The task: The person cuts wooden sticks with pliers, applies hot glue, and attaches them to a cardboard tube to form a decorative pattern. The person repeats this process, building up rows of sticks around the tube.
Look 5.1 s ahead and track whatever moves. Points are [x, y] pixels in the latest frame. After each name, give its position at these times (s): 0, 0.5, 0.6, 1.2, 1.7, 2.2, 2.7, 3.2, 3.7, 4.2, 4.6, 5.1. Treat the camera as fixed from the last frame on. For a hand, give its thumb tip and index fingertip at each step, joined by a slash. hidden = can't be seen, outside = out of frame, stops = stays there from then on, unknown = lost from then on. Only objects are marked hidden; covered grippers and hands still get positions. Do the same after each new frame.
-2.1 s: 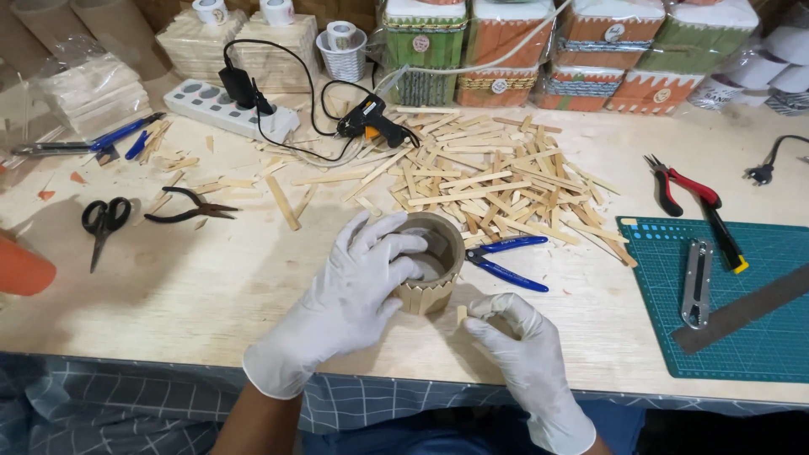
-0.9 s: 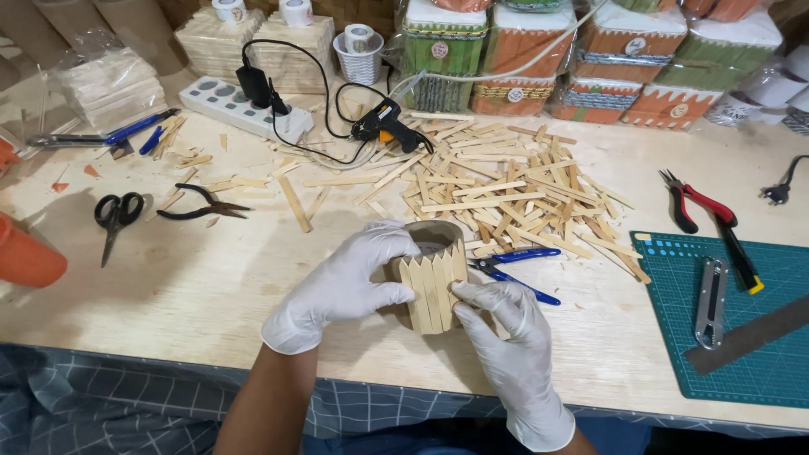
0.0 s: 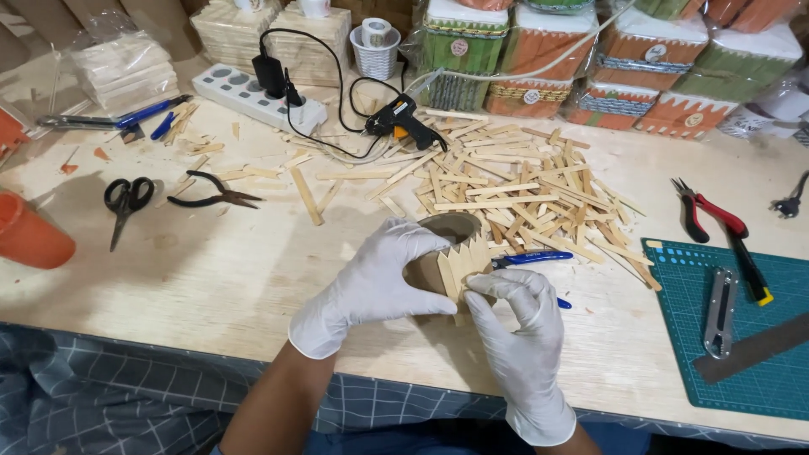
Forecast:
cardboard tube with pointed sticks glued on: [449, 263] [451, 263] [451, 263] [451, 264] [452, 265] [448, 266] [449, 266] [456, 259] [432, 214] [422, 222] [422, 233] [423, 235]
short wooden stick: [465, 286] [472, 291] [475, 301] [465, 302] [462, 300] [461, 306] [457, 305] [459, 290] [439, 239] hidden hidden hidden
left hand: [450, 309]/[452, 248] [455, 307]/[455, 245] [456, 307]/[453, 245] [454, 312]/[454, 254] [456, 309]/[455, 251] [452, 308]/[443, 270] [462, 305]/[458, 260] [458, 295]/[459, 246] [433, 251]/[435, 206] [419, 240]/[415, 206] [402, 256]/[408, 221] [412, 258]/[411, 230]
right hand: [469, 295]/[476, 282] [475, 296]/[483, 290] [484, 299]/[488, 300] [471, 297]/[475, 298] [467, 296]/[472, 299] [474, 307]/[478, 305] [464, 305]/[473, 298] [462, 301]/[473, 284] [440, 244]/[444, 226] [477, 227]/[477, 217] [461, 238]/[454, 236] [419, 273]/[454, 248]

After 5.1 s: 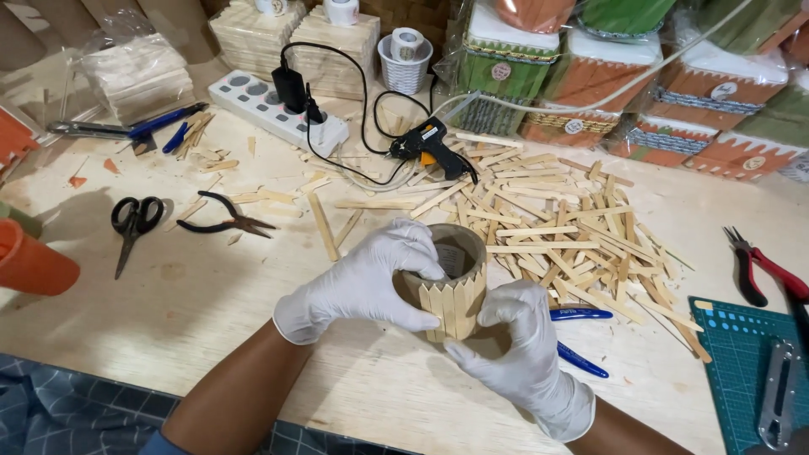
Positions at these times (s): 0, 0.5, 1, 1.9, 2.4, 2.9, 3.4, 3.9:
cardboard tube with pointed sticks glued on: [446, 281] [412, 231] [419, 239] [443, 261] [440, 261] [440, 288] [431, 289] [431, 289]
short wooden stick: hidden hidden hidden [454, 309] [457, 312] [502, 299] stops
left hand: [437, 321]/[438, 289] [417, 275]/[420, 249] [428, 282]/[425, 249] [452, 317]/[450, 266] [460, 319]/[450, 269] [448, 339]/[443, 309] [346, 176]/[384, 192] [301, 174]/[344, 179]
right hand: [444, 338]/[486, 316] [477, 301]/[484, 296] [453, 314]/[445, 289] [461, 310]/[469, 317] [468, 309]/[479, 312] [580, 234]/[594, 229] [527, 262]/[537, 257] [554, 243]/[557, 241]

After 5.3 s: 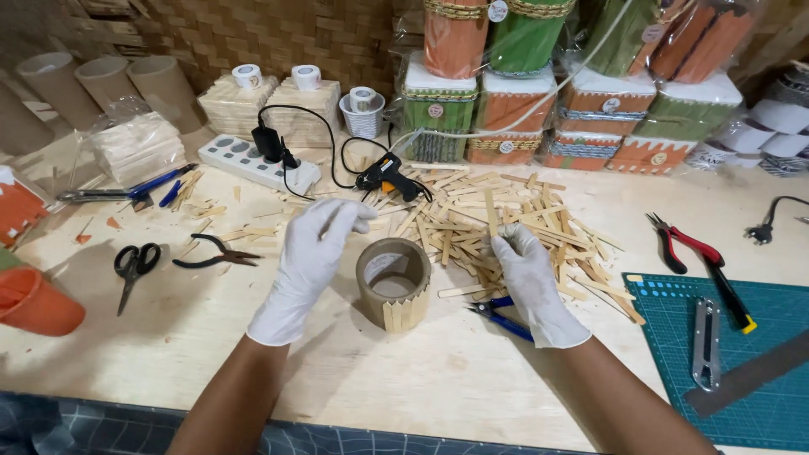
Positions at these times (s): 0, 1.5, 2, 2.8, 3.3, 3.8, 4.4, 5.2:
cardboard tube with pointed sticks glued on: [393, 284] [493, 266] [479, 274] [474, 275] stops
long wooden craft stick: [492, 215] [501, 285] [487, 286] [475, 287] stops
left hand: [356, 207]/[372, 216] [483, 296]/[482, 265] [473, 299]/[476, 266] [471, 293]/[475, 271] stops
right hand: [494, 238]/[485, 236] [545, 302]/[542, 295] [520, 306]/[527, 290] [512, 311]/[515, 303] [508, 314]/[511, 303] stops

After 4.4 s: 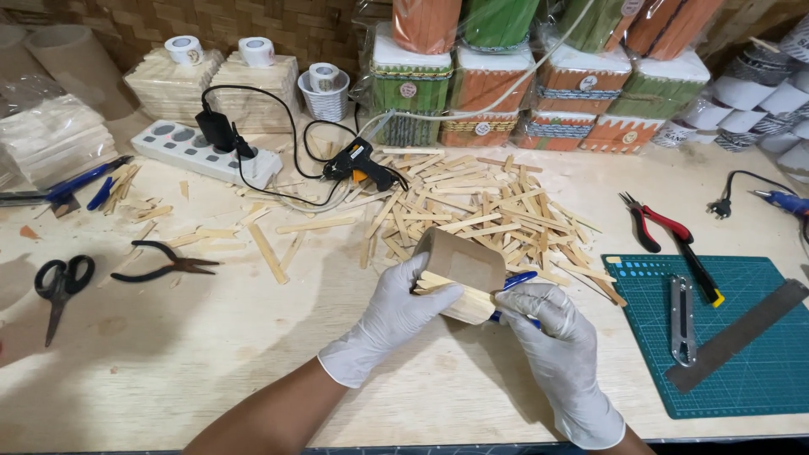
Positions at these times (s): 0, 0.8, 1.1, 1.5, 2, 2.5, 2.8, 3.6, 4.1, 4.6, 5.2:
cardboard tube with pointed sticks glued on: [460, 274] [458, 273] [449, 266] [433, 255] [420, 249] [426, 252] [425, 251] [426, 251] [430, 256] [423, 243] [383, 265]
long wooden craft stick: [459, 287] [457, 286] [457, 276] [443, 258] [432, 251] [436, 256] [436, 255] [440, 264] [445, 267] [497, 247] [454, 296]
blue-handled cutting pliers: [511, 296] [511, 296] [511, 296] [511, 296] [500, 303] [519, 319] [493, 315] [486, 300] [490, 307] [539, 304] [559, 308]
left hand: [459, 288]/[459, 267] [455, 288]/[458, 268] [445, 271]/[442, 256] [429, 252]/[422, 232] [419, 247]/[402, 222] [423, 254]/[415, 231] [422, 252]/[416, 241] [429, 265]/[423, 242] [431, 268]/[425, 245] [425, 253]/[422, 227] [441, 307]/[397, 293]
right hand: [501, 312]/[500, 299] [498, 310]/[497, 298] [522, 297]/[528, 271] [494, 326]/[508, 271] [510, 333]/[515, 279] [541, 335]/[497, 333] [504, 321]/[485, 351] [489, 326]/[482, 334] [494, 330]/[489, 341] [535, 324]/[511, 326] [545, 320]/[518, 313]

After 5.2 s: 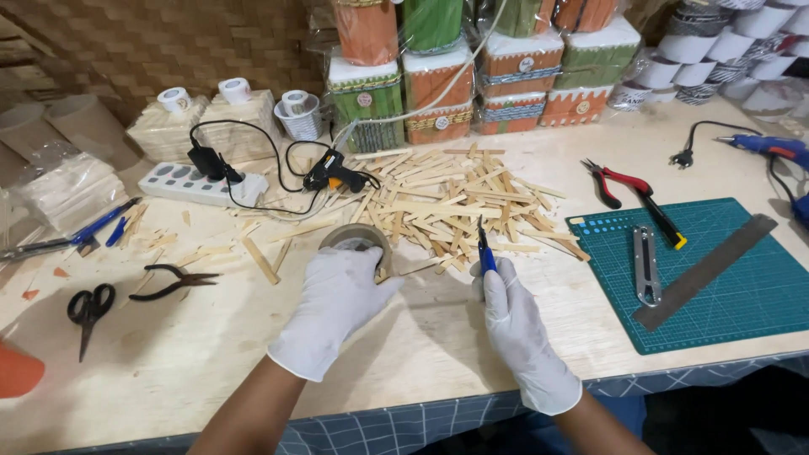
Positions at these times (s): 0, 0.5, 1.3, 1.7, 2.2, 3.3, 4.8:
cardboard tube with pointed sticks glued on: [356, 253] [357, 272] stops
long wooden craft stick: [417, 268] [436, 225] [453, 221] [449, 226] [454, 234] stops
blue-handled cutting pliers: [485, 253] [500, 235] [502, 269] [488, 259] [495, 263] stops
left hand: [405, 278]/[367, 273] [410, 193]/[437, 214] [435, 236]/[446, 247] [437, 241]/[451, 239] [442, 246]/[458, 242] [443, 247]/[444, 268] [443, 249]/[453, 255]
right hand: [492, 273]/[474, 274] [502, 249]/[495, 231] [499, 281]/[496, 273] [500, 266]/[484, 266] [497, 266]/[486, 256] [495, 266]/[485, 264] [494, 271]/[488, 267]

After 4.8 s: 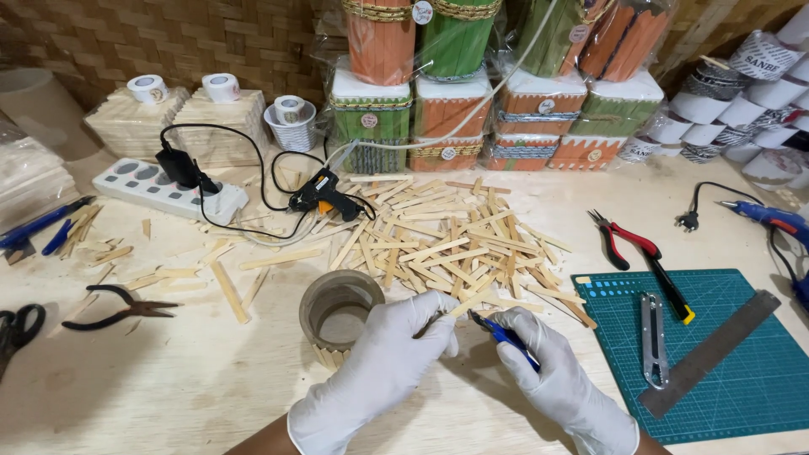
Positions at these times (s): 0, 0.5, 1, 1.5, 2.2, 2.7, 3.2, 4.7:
long wooden craft stick: [463, 307] [462, 309] [463, 309] [466, 314] [463, 316] [466, 318] [461, 311] [481, 331]
blue-handled cutting pliers: [503, 335] [501, 333] [502, 335] [496, 333] [501, 337] [506, 341] [504, 335] [532, 308]
left hand: [452, 321]/[462, 328] [444, 328]/[465, 329] [447, 327]/[464, 330] [449, 332]/[470, 332] [448, 333]/[470, 328] [453, 332]/[455, 358] [448, 324]/[452, 344] [478, 335]/[482, 343]
right hand: [502, 344]/[493, 332] [505, 343]/[491, 332] [503, 342]/[491, 325] [504, 344]/[489, 335] [497, 347]/[496, 340] [494, 344]/[503, 348] [496, 346]/[504, 323] [502, 321]/[495, 328]

